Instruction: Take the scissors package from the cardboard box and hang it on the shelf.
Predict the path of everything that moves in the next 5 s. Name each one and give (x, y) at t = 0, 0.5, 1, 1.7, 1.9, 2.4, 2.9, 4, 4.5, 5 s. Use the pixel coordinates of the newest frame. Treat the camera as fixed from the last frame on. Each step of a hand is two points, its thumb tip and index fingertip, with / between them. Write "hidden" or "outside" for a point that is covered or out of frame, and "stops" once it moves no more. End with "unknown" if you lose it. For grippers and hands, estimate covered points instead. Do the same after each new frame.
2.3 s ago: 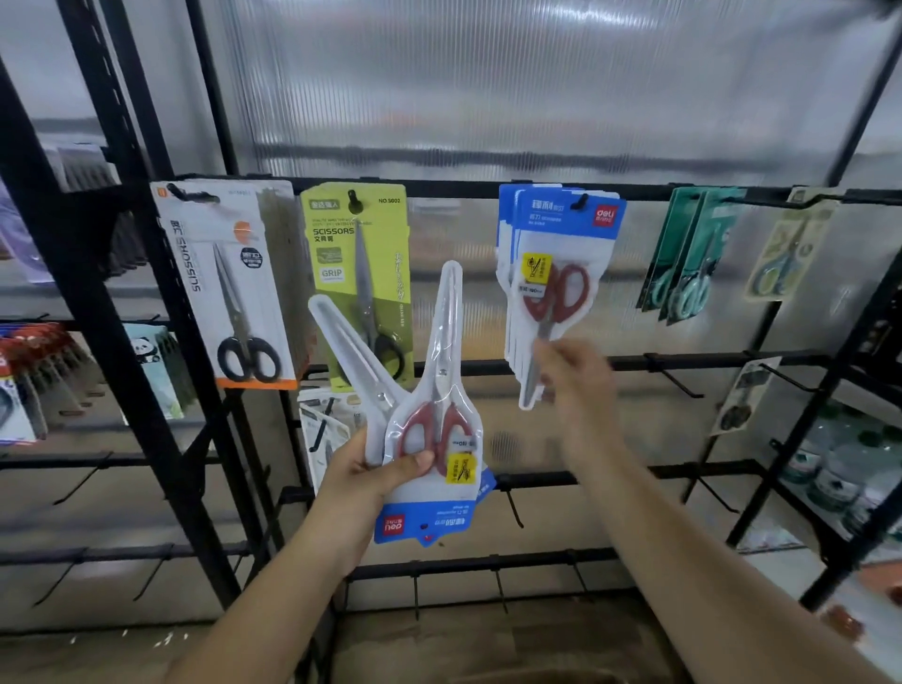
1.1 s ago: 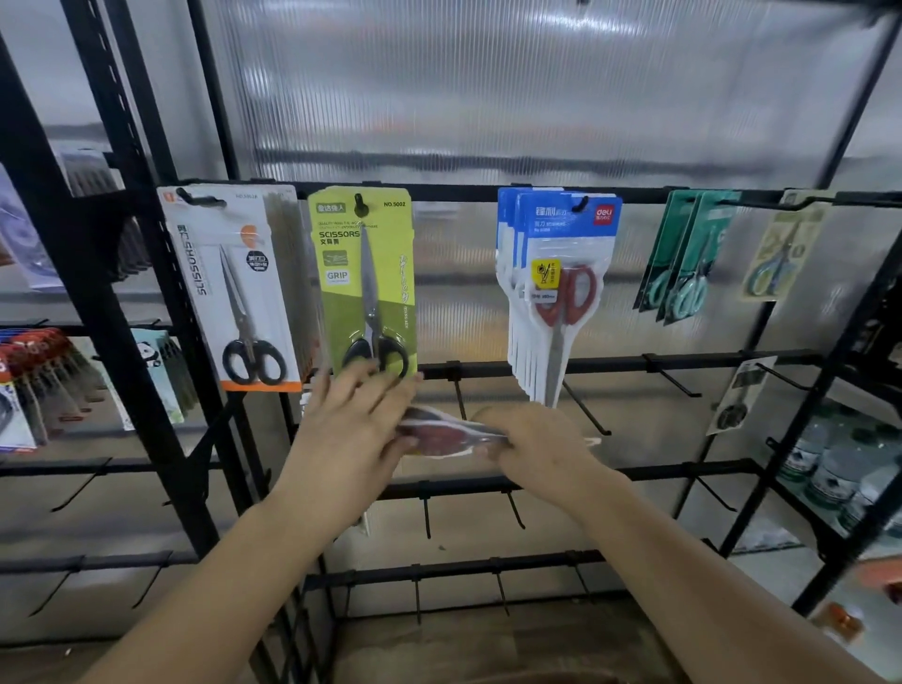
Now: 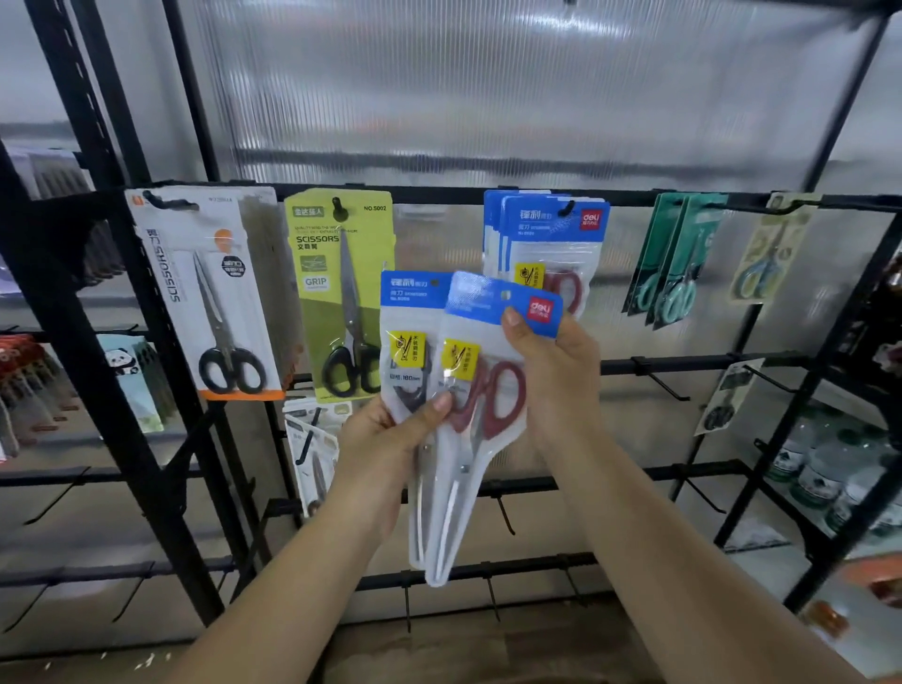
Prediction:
blue-topped pack of red scissors: (481, 399) (559, 290) (555, 307) hidden hidden hidden hidden hidden hidden hidden
blue-topped pack of black scissors: (411, 378) (414, 381) (426, 376) (550, 307) (565, 301) (568, 306) (565, 298) stops
left hand: (448, 402)/(451, 390) (416, 383)/(426, 367) (429, 383)/(438, 372) (439, 369)/(430, 342) (445, 382)/(442, 374) (472, 389)/(469, 390) (543, 488)/(537, 473) outside outside outside
right hand: (503, 312)/(500, 302) (578, 213)/(580, 224) (574, 238)/(599, 229) (586, 202)/(585, 234) (586, 195)/(589, 225) (586, 207)/(587, 233) (611, 399)/(619, 419) outside outside outside

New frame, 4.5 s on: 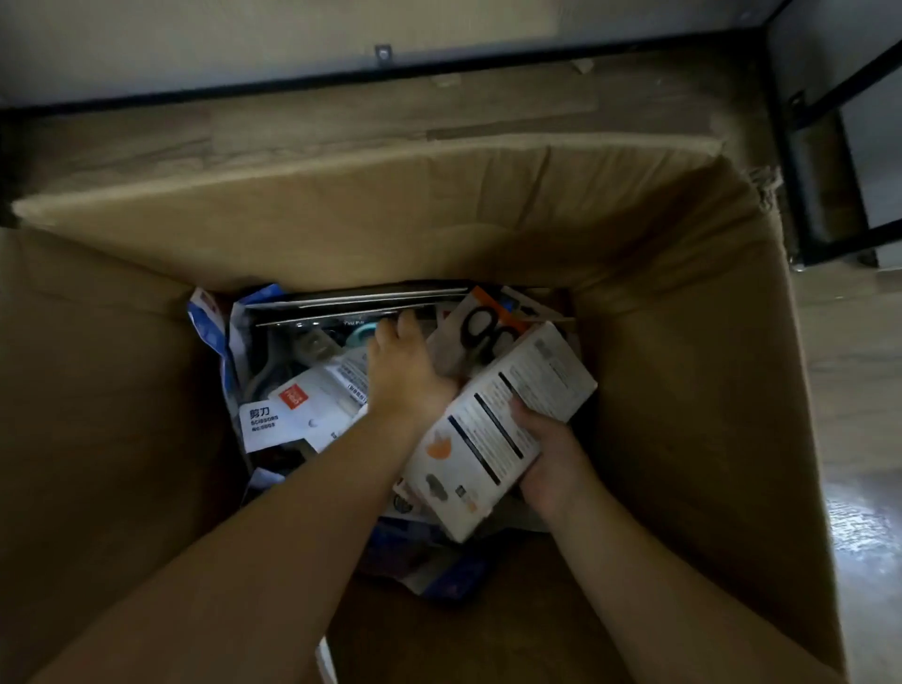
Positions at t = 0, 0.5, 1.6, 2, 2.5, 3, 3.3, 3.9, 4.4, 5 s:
white and orange scissors pack: (468, 346) (449, 406) hidden hidden hidden hidden hidden hidden hidden hidden
left hand: (465, 371)/(413, 316) (429, 444)/(439, 422) unknown

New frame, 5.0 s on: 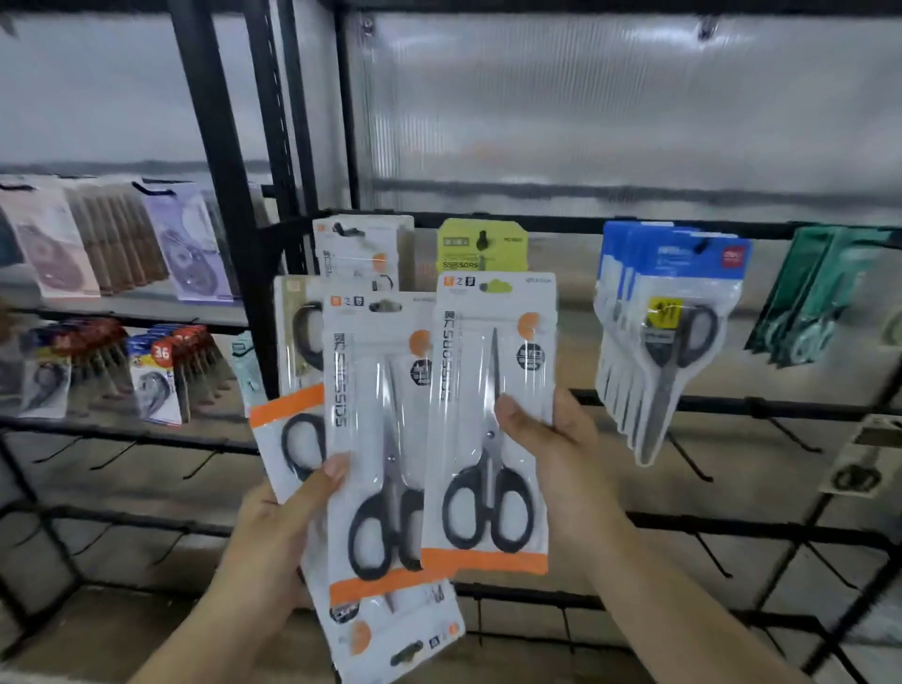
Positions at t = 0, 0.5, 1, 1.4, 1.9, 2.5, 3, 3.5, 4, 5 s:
white and orange scissors pack: (490, 423) (359, 342) (380, 330) (363, 307) (363, 307) hidden hidden hidden hidden hidden
white and orange scissors pack: (381, 444) (231, 372) (218, 348) (223, 332) (261, 320) (354, 302) (317, 331) (335, 341) (353, 328) (335, 304)
white and orange scissors pack: (318, 522) (125, 433) (91, 401) (87, 376) (124, 372) (243, 318) (131, 337) (88, 362) (138, 389) (351, 409)
white and gold scissors pack: (300, 360) (152, 292) (153, 278) (168, 259) (191, 241) (265, 188) (195, 211) (172, 232) (196, 242) (297, 304)
left hand: (352, 453)/(365, 454) (201, 397)/(227, 388) (184, 382)/(236, 357) (193, 367)/(252, 344) (224, 339)/(280, 333) (294, 272)/(313, 263) (206, 303)/(225, 301) (163, 325)/(217, 316) (214, 333)/(231, 333) (263, 359)/(318, 378)
right hand: (497, 404)/(492, 373) (351, 320)/(352, 293) (368, 328)/(378, 325) (360, 328)/(357, 335) (314, 324)/(314, 306) (387, 307)/(384, 291) (358, 340)/(349, 325) (366, 333)/(373, 338) (385, 333)/(390, 356) (403, 403)/(395, 382)

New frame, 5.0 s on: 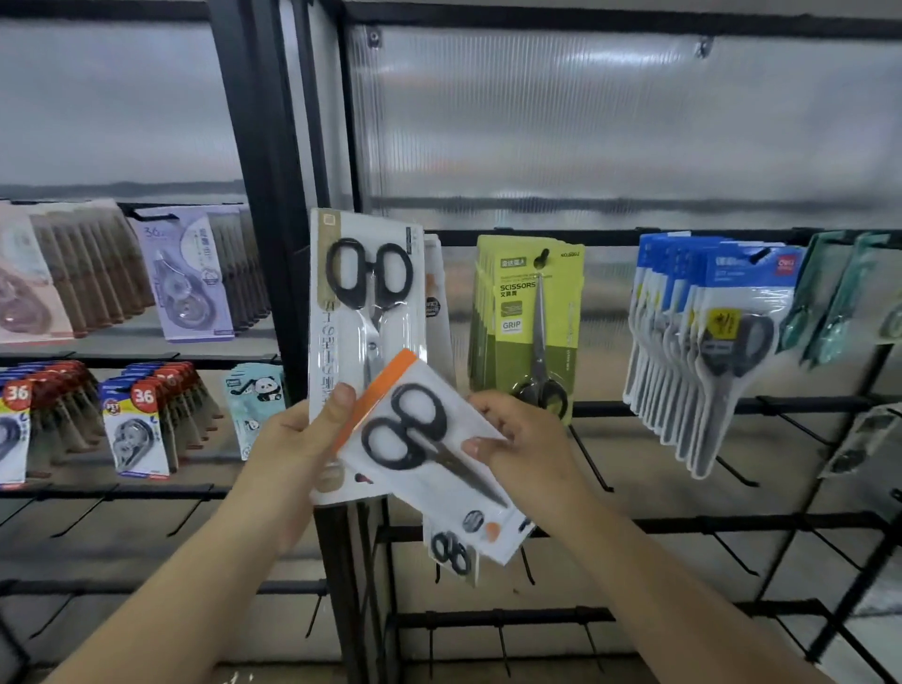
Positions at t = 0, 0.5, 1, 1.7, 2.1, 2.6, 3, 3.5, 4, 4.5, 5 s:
white and orange scissors pack: (437, 454) (431, 439) (412, 420) (415, 369) (389, 379) (384, 370) (366, 366) stops
white and gold scissors pack: (366, 338) (268, 343) (219, 357) (242, 391) (256, 397) (262, 406) (322, 453) (403, 440) (456, 583) (474, 584) (468, 565)
left hand: (355, 409)/(380, 419) (307, 429)/(318, 392) (277, 429)/(275, 398) (254, 470)/(253, 432) (269, 469)/(263, 444) (250, 488)/(258, 458) (285, 572)/(304, 538) (281, 468)/(300, 469) (428, 522)/(435, 518) (415, 533)/(423, 518) (424, 538)/(427, 551)
right hand: (462, 436)/(451, 414) (455, 387)/(564, 309) (450, 417)/(478, 385) (442, 333)/(469, 263) (417, 334)/(440, 252) (417, 361)/(457, 282) (364, 392)/(364, 364) (494, 459)/(513, 422) (455, 553)/(446, 543) (480, 534)/(470, 527) (472, 507)/(474, 536)

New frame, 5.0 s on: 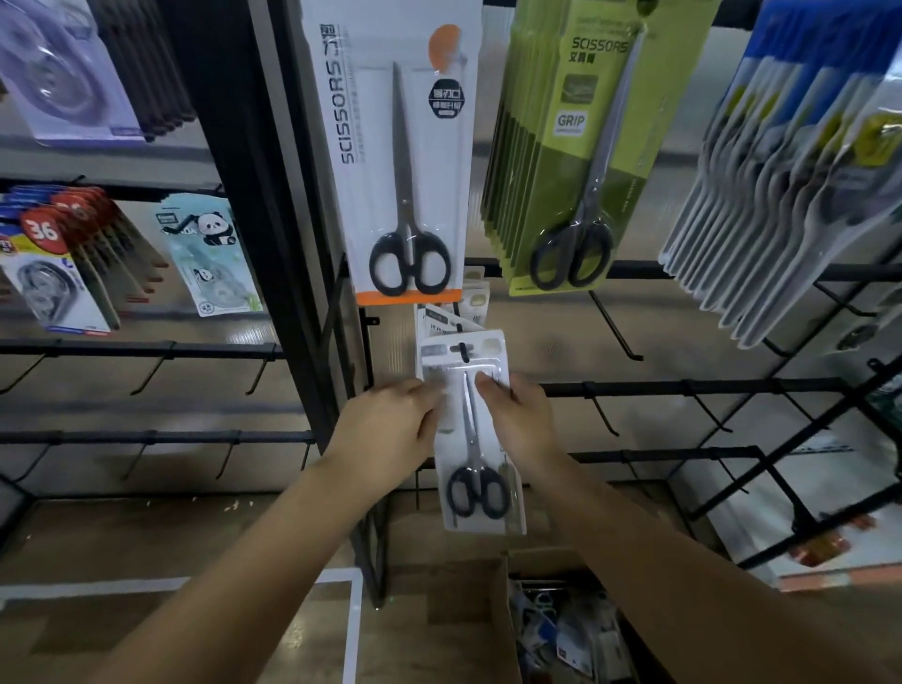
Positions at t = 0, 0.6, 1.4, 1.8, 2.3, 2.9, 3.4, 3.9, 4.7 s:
white and gold scissors pack: (471, 430) (455, 356) stops
white and gold scissors pack: hidden hidden hidden hidden hidden (612, 659) (615, 657) (654, 612) outside
white and gold scissors pack: hidden hidden hidden hidden hidden (610, 628) (610, 624) (668, 580) outside
white and gold scissors pack: hidden hidden hidden hidden hidden hidden hidden (656, 544) outside
left hand: (430, 408)/(431, 419) (422, 407)/(426, 403) (614, 608)/(594, 628) (613, 635)/(598, 641) (582, 628)/(577, 618) (582, 638)/(570, 615) (583, 634)/(566, 606) (630, 613)/(612, 599) (829, 489)/(795, 470)
right hand: (480, 374)/(481, 403) (482, 396)/(492, 383) (750, 611)/(744, 623) (742, 677)/(740, 663) (628, 650)/(630, 645) (601, 654)/(627, 648) (604, 656)/(606, 640) (676, 606)/(679, 590) outside

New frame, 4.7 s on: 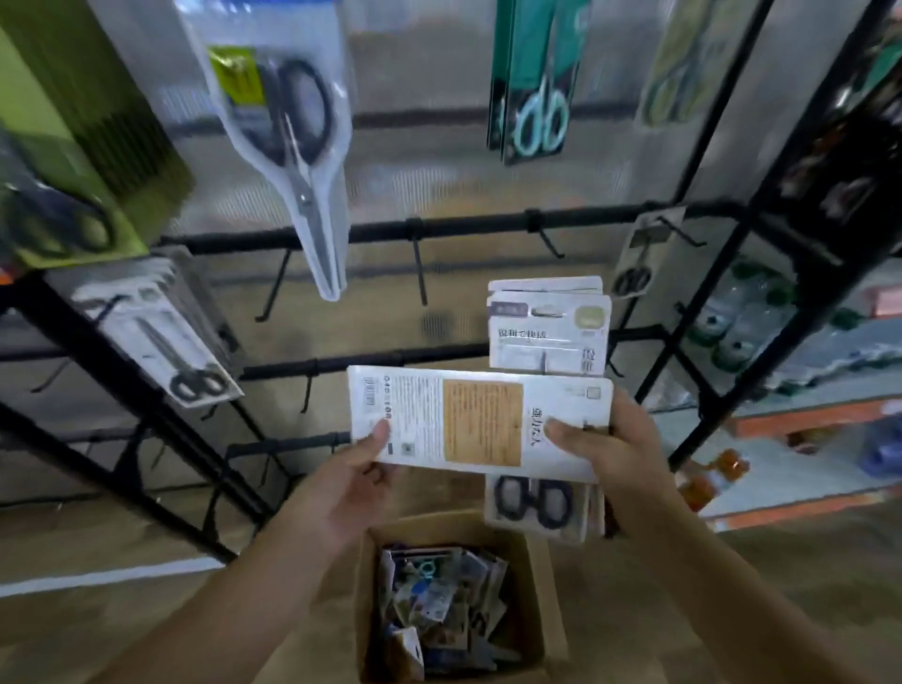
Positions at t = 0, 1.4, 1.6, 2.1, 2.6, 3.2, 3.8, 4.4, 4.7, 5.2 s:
white and gold scissors pack: (479, 422) (359, 276) (341, 284) (338, 338) (325, 334) (248, 454) (97, 426) (120, 404) (155, 352) (48, 296)
white and gold scissors pack: (547, 369) (158, 365) (156, 364) (168, 326) (185, 353) (70, 529) outside outside outside (15, 440)
white and gold scissors pack: (544, 286) (249, 421) (229, 413) hidden hidden hidden outside outside outside outside
left hand: (393, 429)/(405, 416) (142, 379)/(189, 349) (94, 344)/(194, 354) (167, 375)/(205, 341) (203, 400)/(200, 358) (83, 545)/(70, 533) outside outside outside outside/(34, 432)
right hand: (544, 425)/(551, 395) (451, 303)/(435, 235) (418, 294)/(408, 241) (412, 209)/(390, 219) (343, 323)/(328, 293) (269, 433)/(240, 410) (108, 407)/(112, 381) (139, 382)/(151, 356) (173, 373)/(186, 356) (22, 432)/(50, 402)

